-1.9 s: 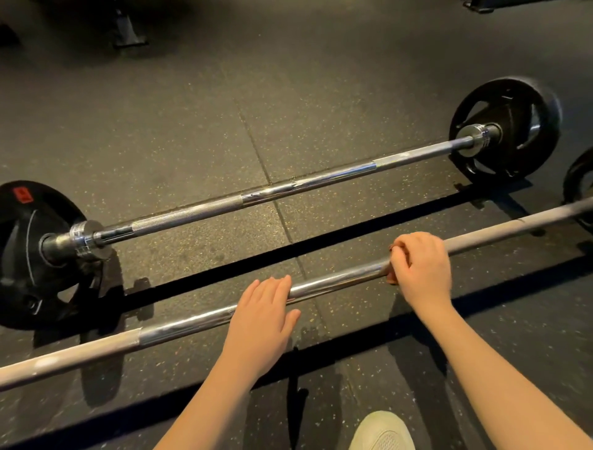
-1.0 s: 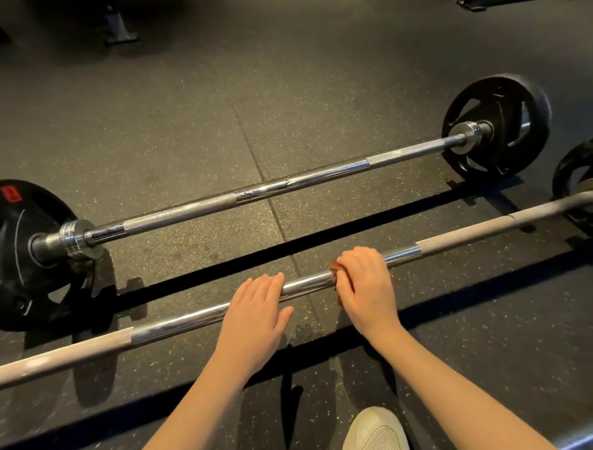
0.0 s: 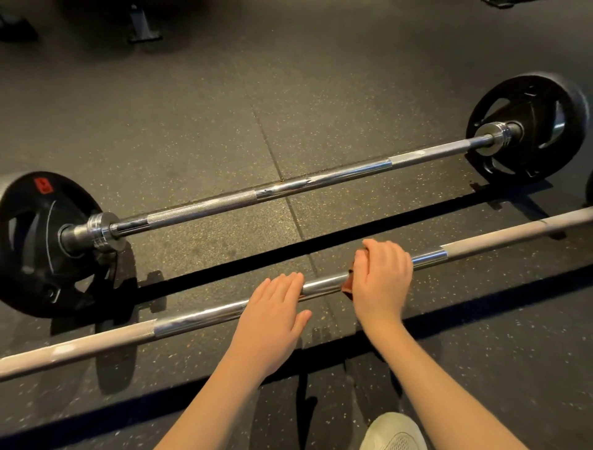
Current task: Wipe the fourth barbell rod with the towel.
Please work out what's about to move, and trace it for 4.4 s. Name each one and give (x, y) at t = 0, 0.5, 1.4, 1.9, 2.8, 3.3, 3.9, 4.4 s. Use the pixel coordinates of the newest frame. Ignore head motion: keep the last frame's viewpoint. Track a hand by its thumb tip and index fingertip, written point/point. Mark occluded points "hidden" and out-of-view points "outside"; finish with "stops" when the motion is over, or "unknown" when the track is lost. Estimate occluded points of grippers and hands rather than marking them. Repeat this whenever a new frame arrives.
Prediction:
small reddish-brown towel: (353, 278) (305, 285) (288, 293) (240, 304) (207, 312) (193, 314) (214, 312) (199, 312)
left hand: (309, 308)/(303, 269) (260, 313)/(252, 289) (210, 331)/(209, 293) (200, 333)/(195, 302) (176, 354)/(171, 306) (156, 361)/(150, 330) (149, 362)/(151, 331) (125, 372)/(127, 321)
right hand: (358, 250)/(356, 254) (301, 297)/(304, 284) (279, 258)/(291, 262) (233, 303)/(245, 295) (195, 316)/(208, 306) (183, 325)/(192, 313) (207, 312)/(218, 295) (194, 315)/(202, 302)

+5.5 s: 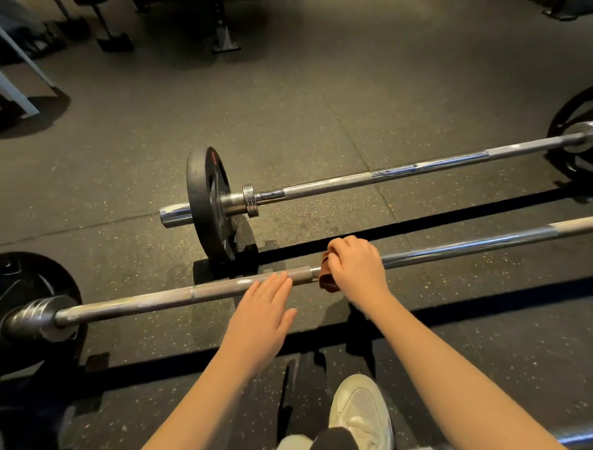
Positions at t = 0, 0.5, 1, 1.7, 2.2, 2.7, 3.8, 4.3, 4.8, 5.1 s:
small reddish-brown towel: (330, 273) (301, 281) (273, 284) (250, 264) (243, 299) (247, 264) (257, 296) (270, 293) (301, 246) (287, 254)
left hand: (295, 308)/(294, 268) (274, 304)/(266, 268) (221, 303)/(217, 276) (215, 309)/(213, 281) (215, 310)/(211, 285) (216, 309)/(212, 284) (218, 310)/(213, 287) (221, 306)/(214, 276) (239, 298)/(237, 270) (239, 299)/(238, 276)
right hand: (332, 253)/(332, 253) (300, 278)/(300, 271) (267, 291)/(272, 278) (236, 295)/(241, 284) (225, 261)/(236, 262) (234, 291)/(239, 282) (250, 280)/(256, 281) (256, 261)/(267, 262) (304, 237)/(309, 221) (276, 281)/(279, 264)

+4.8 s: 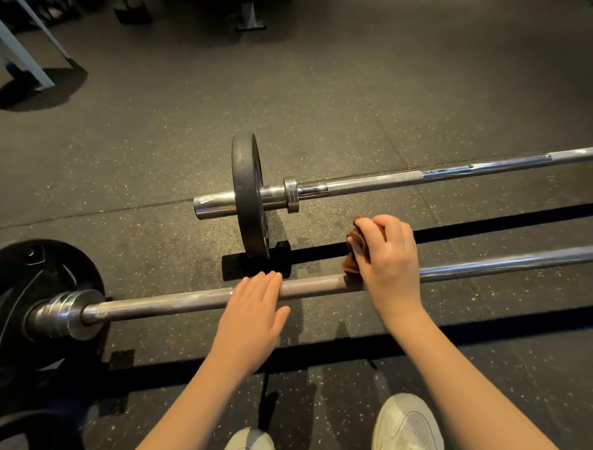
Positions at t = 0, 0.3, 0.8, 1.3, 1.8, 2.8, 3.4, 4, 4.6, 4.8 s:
small reddish-brown towel: (357, 251) (341, 258) (362, 270) (330, 277) (309, 276) (272, 288) (229, 299) (192, 285) (179, 300) (178, 291)
left hand: (288, 303)/(280, 270) (288, 305)/(280, 276) (289, 305)/(280, 277) (289, 307)/(280, 279) (287, 305)/(282, 266) (223, 310)/(223, 278) (161, 319)/(150, 288) (161, 318)/(149, 283) (153, 326)/(151, 299) (153, 324)/(149, 295)
right hand: (360, 240)/(368, 223) (330, 288)/(329, 267) (352, 262)/(354, 256) (324, 274)/(326, 265) (298, 287)/(301, 277) (262, 298)/(267, 279) (221, 317)/(226, 286) (176, 277)/(189, 267) (173, 325)/(176, 301) (160, 271)/(176, 274)

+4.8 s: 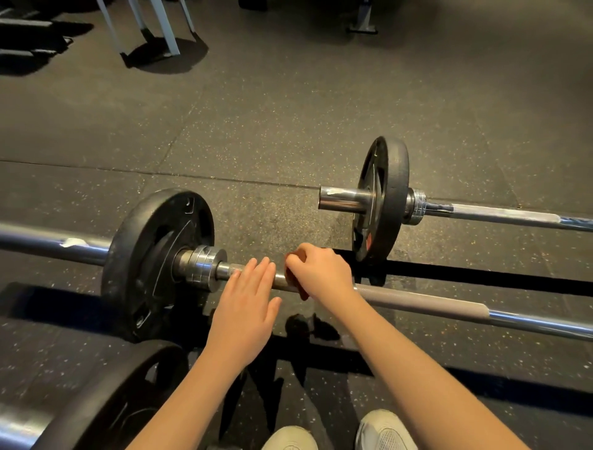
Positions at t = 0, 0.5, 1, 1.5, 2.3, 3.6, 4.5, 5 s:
small reddish-brown towel: (296, 271) (297, 273) (308, 278) (324, 273) (340, 287) (418, 299) (470, 309) (494, 312)
left hand: (277, 297)/(268, 267) (279, 297)/(271, 266) (280, 296)/(271, 265) (282, 296)/(274, 262) (319, 303)/(306, 279) (388, 326)/(367, 295) (439, 333)/(417, 299) (460, 319)/(447, 279)
right hand: (288, 248)/(295, 254) (294, 275)/(298, 266) (304, 275)/(311, 273) (321, 258)/(326, 259) (341, 290)/(344, 270) (416, 296)/(417, 293) (464, 303)/(464, 305) (494, 308)/(481, 308)

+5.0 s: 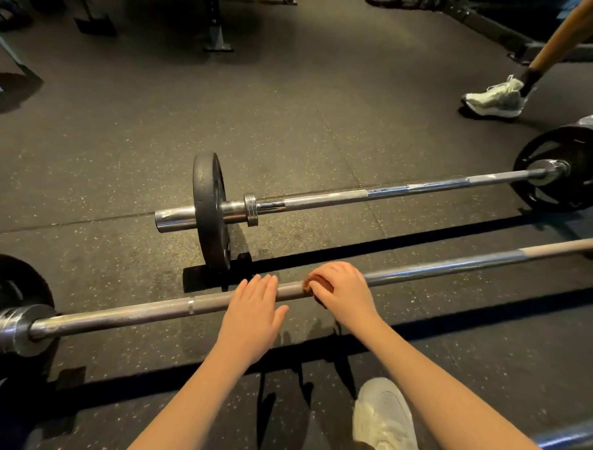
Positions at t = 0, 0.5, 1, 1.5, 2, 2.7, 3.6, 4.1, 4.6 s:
small reddish-brown towel: (317, 284) (345, 280) (364, 271) (363, 277) (382, 276) (410, 269) (407, 267) stops
left hand: (287, 299)/(276, 267) (304, 305)/(290, 285) (315, 298)/(298, 282) (327, 294)/(307, 280) (347, 291)/(328, 279) (368, 279)/(356, 267) (371, 286)/(353, 260) (375, 296)/(351, 259) (372, 306)/(350, 258)
right hand: (313, 281)/(311, 283) (339, 273)/(341, 275) (359, 266)/(359, 270) (357, 272)/(357, 274) (375, 271)/(376, 273) (402, 262)/(402, 261) (396, 263)/(400, 260) (397, 266)/(401, 257) (395, 270)/(400, 257)

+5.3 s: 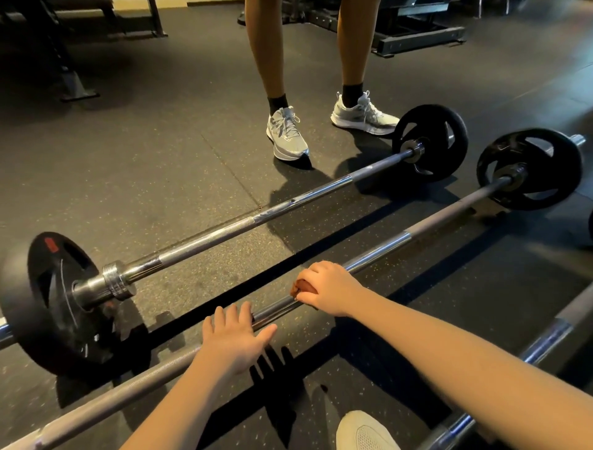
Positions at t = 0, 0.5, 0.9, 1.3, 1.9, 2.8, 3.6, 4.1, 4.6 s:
small reddish-brown towel: (304, 288) (325, 273) (336, 265) (343, 263) (340, 271) (350, 262) (351, 264) (351, 264) (356, 262)
left hand: (272, 321)/(246, 296) (287, 296)/(272, 282) (286, 296)/(273, 284) (287, 297)/(272, 285) (305, 285)/(286, 275) (301, 285)/(284, 274) (300, 285)/(283, 275) (300, 286)/(284, 276) (315, 277)/(300, 260)
right hand: (297, 294)/(298, 276) (319, 270)/(322, 265) (333, 262)/(335, 261) (340, 261)/(341, 260) (339, 271)/(337, 265) (348, 263)/(349, 255) (345, 266)/(345, 256) (347, 264)/(346, 257) (351, 264)/(350, 259)

